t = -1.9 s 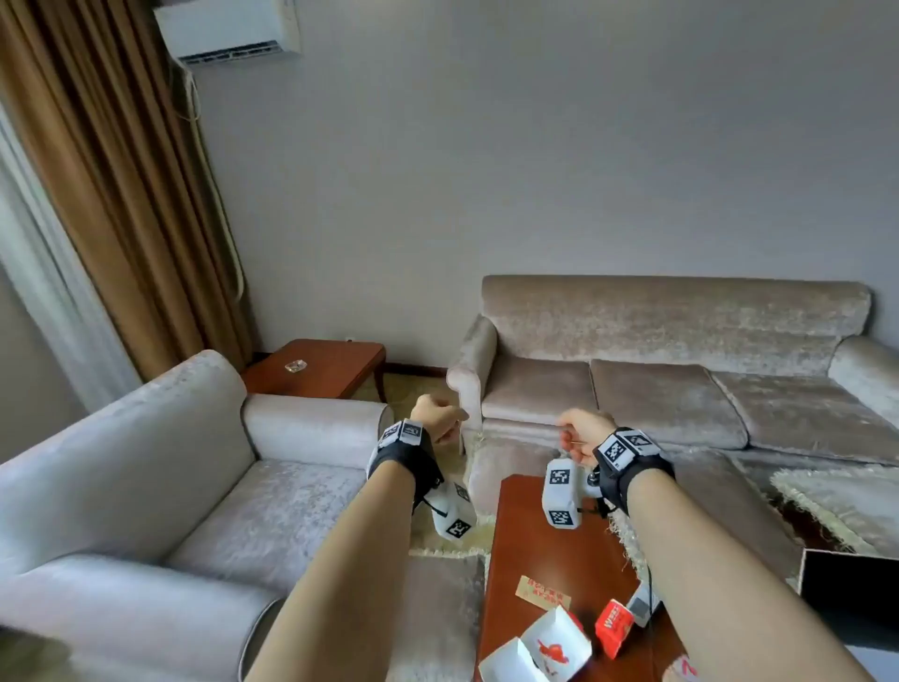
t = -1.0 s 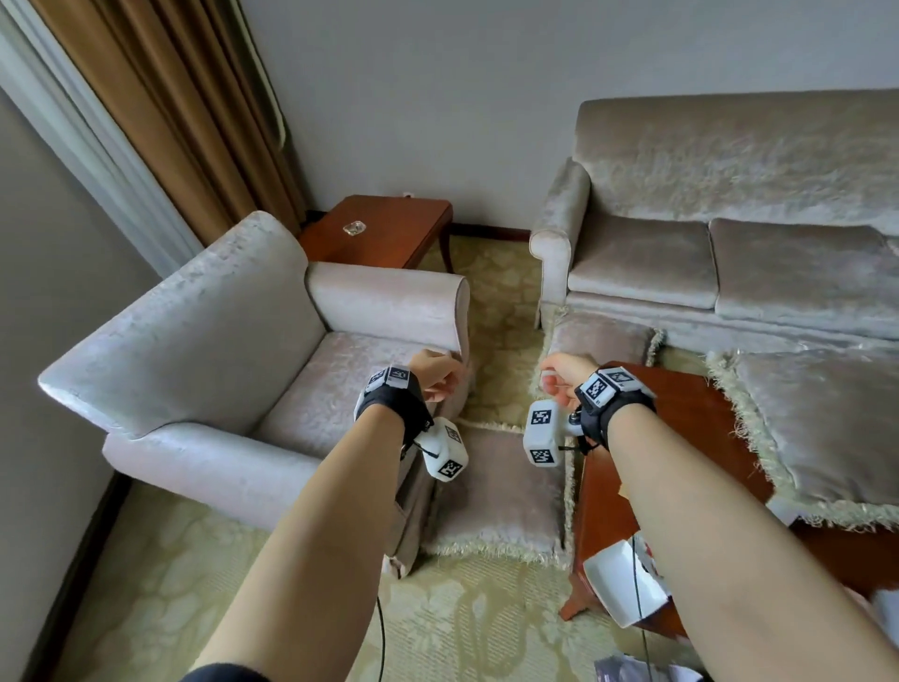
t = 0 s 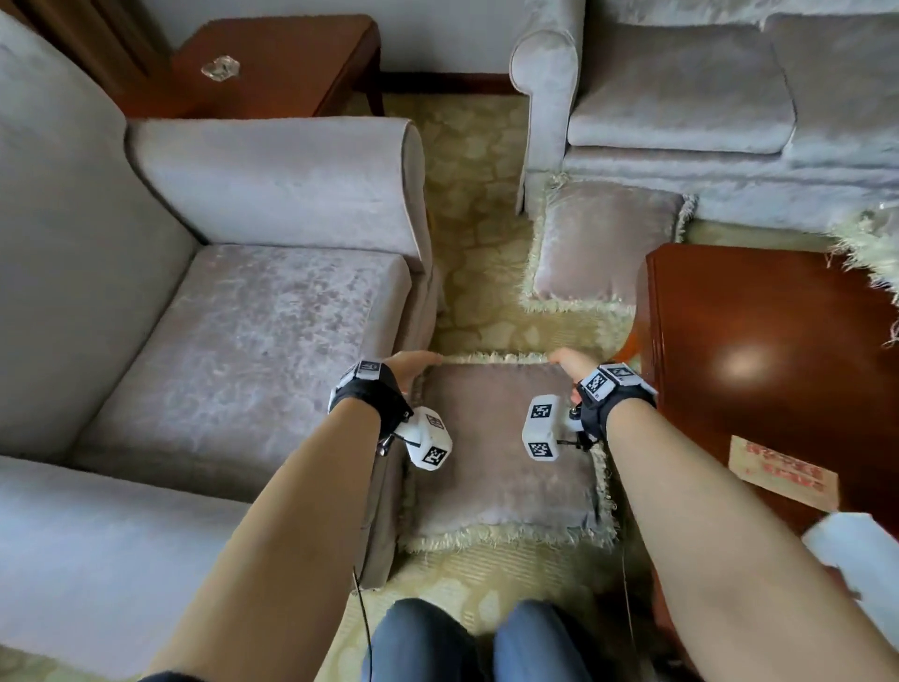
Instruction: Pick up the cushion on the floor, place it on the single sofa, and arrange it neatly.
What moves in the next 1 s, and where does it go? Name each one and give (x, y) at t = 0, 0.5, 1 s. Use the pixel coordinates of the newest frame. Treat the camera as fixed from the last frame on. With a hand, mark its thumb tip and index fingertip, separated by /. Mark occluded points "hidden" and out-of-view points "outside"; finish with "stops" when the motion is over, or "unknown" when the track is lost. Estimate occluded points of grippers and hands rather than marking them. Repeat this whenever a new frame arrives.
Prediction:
left hand: (440, 362)/(417, 362) (448, 399)/(436, 401) (458, 402)/(439, 410)
right hand: (549, 360)/(553, 372) (547, 392)/(558, 399) (554, 409)/(565, 418)

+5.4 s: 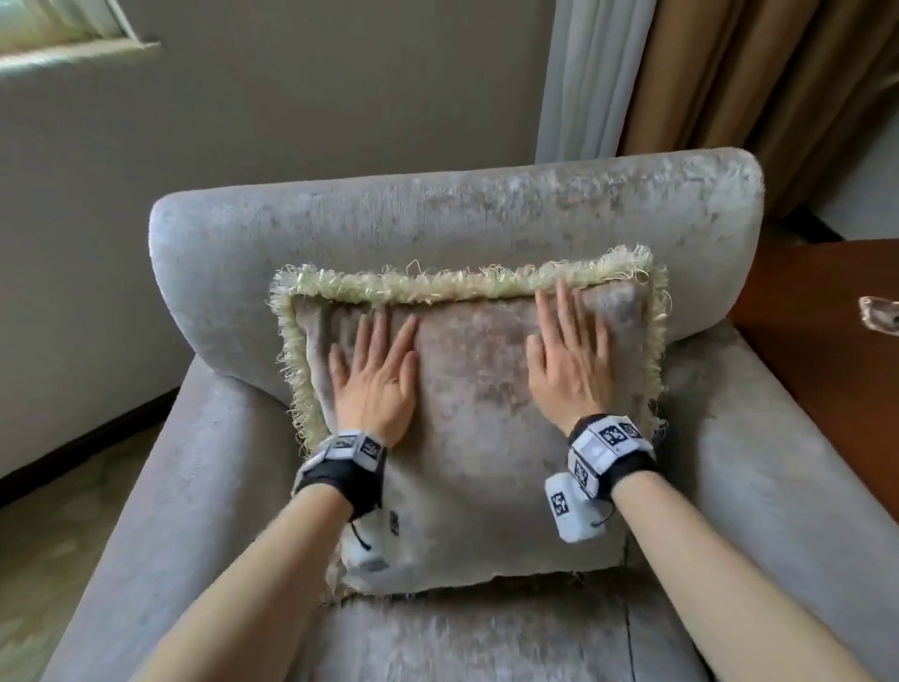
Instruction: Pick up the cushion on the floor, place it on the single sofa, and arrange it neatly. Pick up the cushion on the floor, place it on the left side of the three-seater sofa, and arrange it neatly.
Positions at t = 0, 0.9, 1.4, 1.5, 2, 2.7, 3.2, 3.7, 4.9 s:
left hand: (410, 350)/(411, 305) (382, 488)/(356, 444) (371, 573)/(336, 545) (381, 578)/(343, 543) (578, 564)/(547, 480) unknown
right hand: (543, 336)/(553, 283) (632, 476)/(674, 445) (630, 542)/(640, 535) (621, 545)/(640, 525) (816, 614)/(858, 586) unknown

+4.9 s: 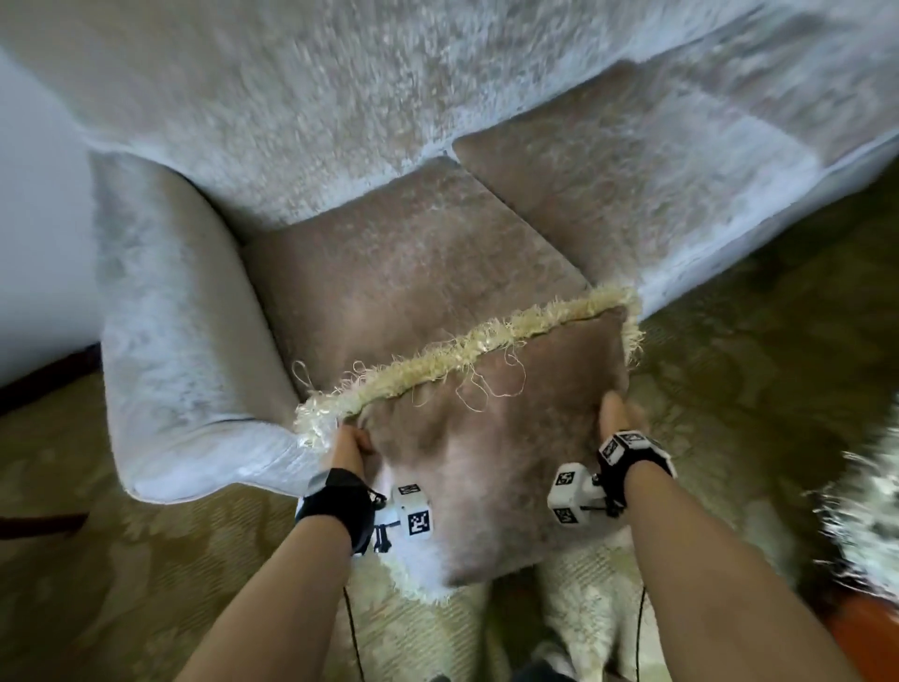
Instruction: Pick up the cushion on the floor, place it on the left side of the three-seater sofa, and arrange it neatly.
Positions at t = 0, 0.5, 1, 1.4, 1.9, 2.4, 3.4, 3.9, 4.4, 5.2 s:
taupe velvet fringed cushion: (485, 443) (424, 282) outside outside (279, 58) (296, 98) (284, 62) (310, 109) (312, 126) (324, 164)

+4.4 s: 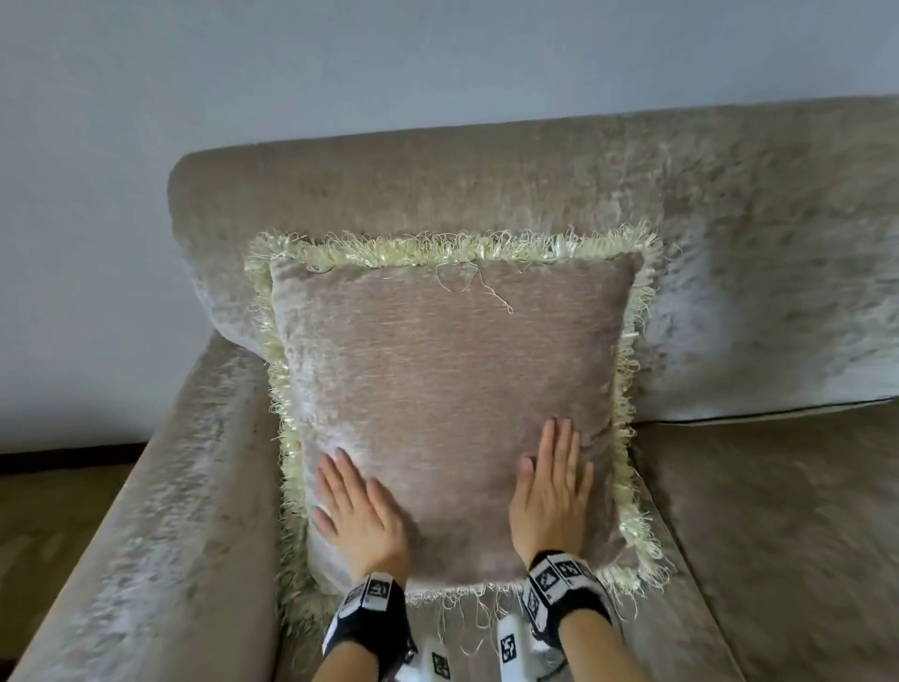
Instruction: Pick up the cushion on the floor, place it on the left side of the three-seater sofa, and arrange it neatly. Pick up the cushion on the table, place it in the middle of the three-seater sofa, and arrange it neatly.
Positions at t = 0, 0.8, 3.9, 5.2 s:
taupe velvet fringed cushion: (457, 419) (456, 424) hidden (438, 426)
left hand: (371, 483)/(337, 451) (373, 592)/(359, 566) unknown
right hand: (535, 461)/(563, 426) (574, 544)/(593, 540) unknown

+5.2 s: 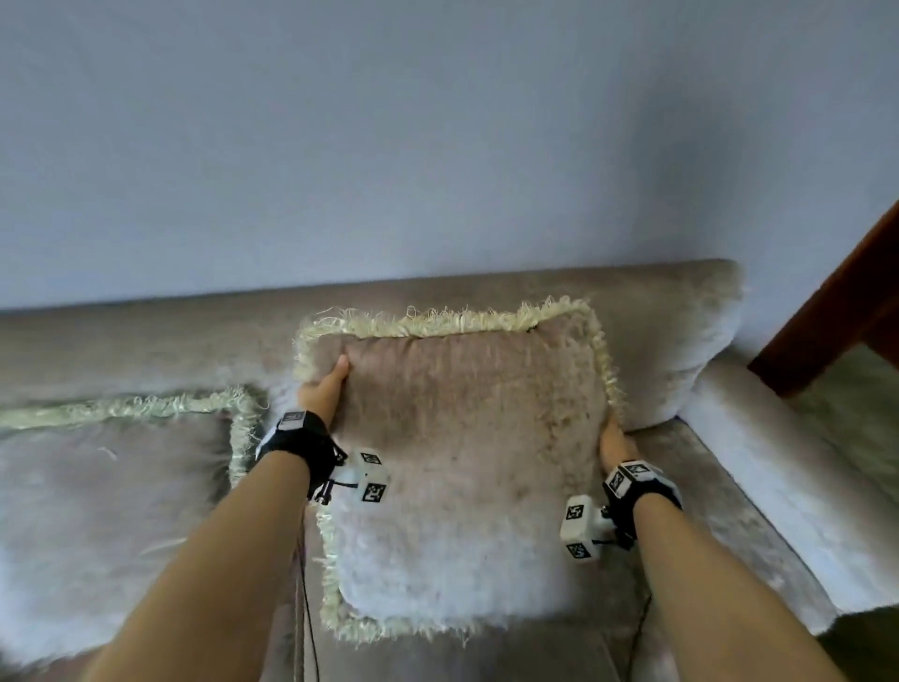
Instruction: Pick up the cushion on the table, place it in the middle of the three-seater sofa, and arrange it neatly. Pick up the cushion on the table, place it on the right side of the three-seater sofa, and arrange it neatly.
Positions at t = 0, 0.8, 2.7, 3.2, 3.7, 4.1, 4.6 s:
taupe velvet fringed cushion: (466, 471) (414, 446) (414, 441) (404, 437) (394, 451) (397, 422) (397, 422)
left hand: (351, 355)/(340, 385) (330, 382)/(320, 391) (362, 477)/(337, 470) (363, 506)/(340, 506) (370, 526)/(364, 535) (475, 447)/(457, 450) outside/(801, 574)
right hand: (615, 404)/(612, 439) (511, 401)/(511, 418) (476, 452)/(494, 437) (488, 486)/(506, 468) (512, 496)/(513, 511) (607, 485)/(600, 496) outside

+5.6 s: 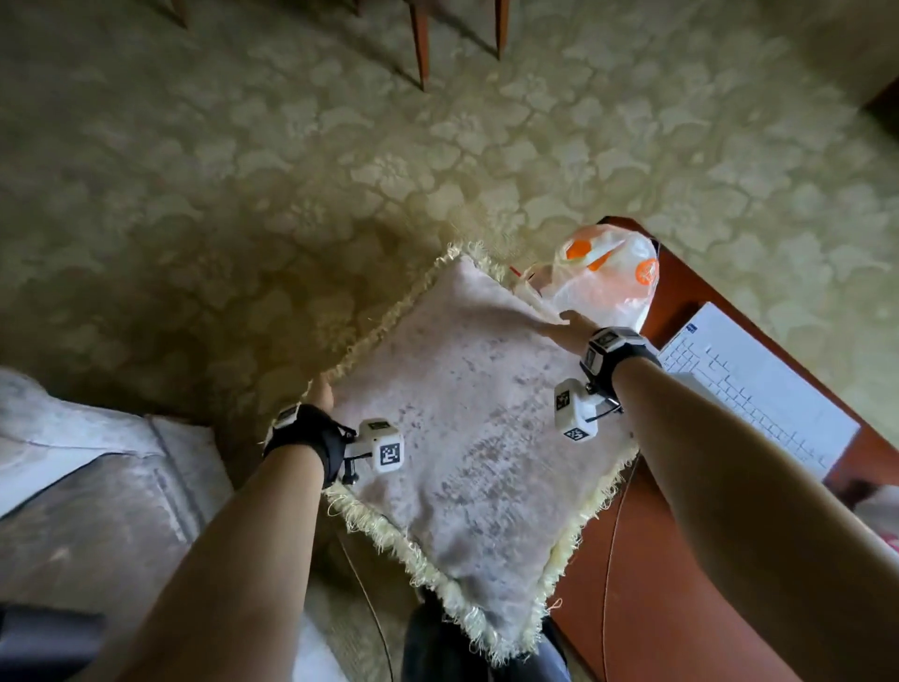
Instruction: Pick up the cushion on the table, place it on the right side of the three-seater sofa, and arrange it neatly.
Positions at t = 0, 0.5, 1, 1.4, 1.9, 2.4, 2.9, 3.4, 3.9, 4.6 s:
taupe velvet fringed cushion: (475, 443) (462, 440) (468, 451) (397, 430) outside hidden outside outside outside outside
left hand: (329, 380)/(327, 393) (300, 403)/(320, 407) (288, 392)/(317, 410) (90, 374)/(169, 368) unknown
right hand: (533, 328)/(563, 318) (551, 313)/(560, 338) (528, 323)/(555, 350) (460, 251)/(532, 294) outside outside outside outside outside outside

